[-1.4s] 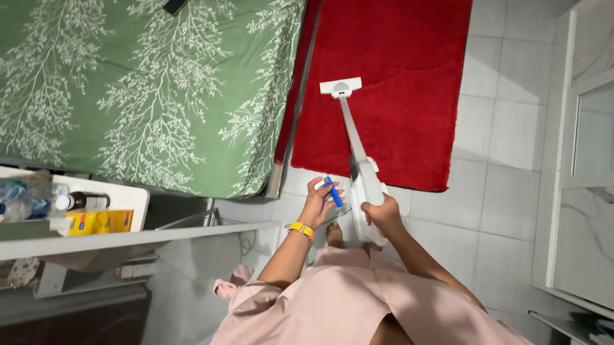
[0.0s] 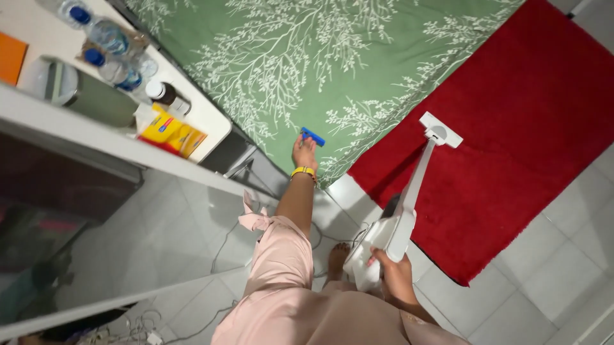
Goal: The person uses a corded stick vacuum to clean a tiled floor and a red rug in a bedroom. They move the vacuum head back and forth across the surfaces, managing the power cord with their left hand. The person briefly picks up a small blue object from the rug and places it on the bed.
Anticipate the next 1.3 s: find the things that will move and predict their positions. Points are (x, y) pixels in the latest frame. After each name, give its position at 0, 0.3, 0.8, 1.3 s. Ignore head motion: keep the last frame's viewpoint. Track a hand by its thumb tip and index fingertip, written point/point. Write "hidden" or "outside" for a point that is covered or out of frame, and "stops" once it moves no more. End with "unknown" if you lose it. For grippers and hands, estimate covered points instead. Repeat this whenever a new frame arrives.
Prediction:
white corded stick vacuum: (402, 215) (408, 211) (424, 222) (456, 258)
left hand: (309, 138)/(301, 134) (309, 146)/(303, 140) (341, 154)/(342, 151) (446, 284)/(436, 302)
right hand: (374, 250)/(373, 257) (378, 248)/(379, 263) (397, 257)/(396, 265) (451, 293)/(435, 282)

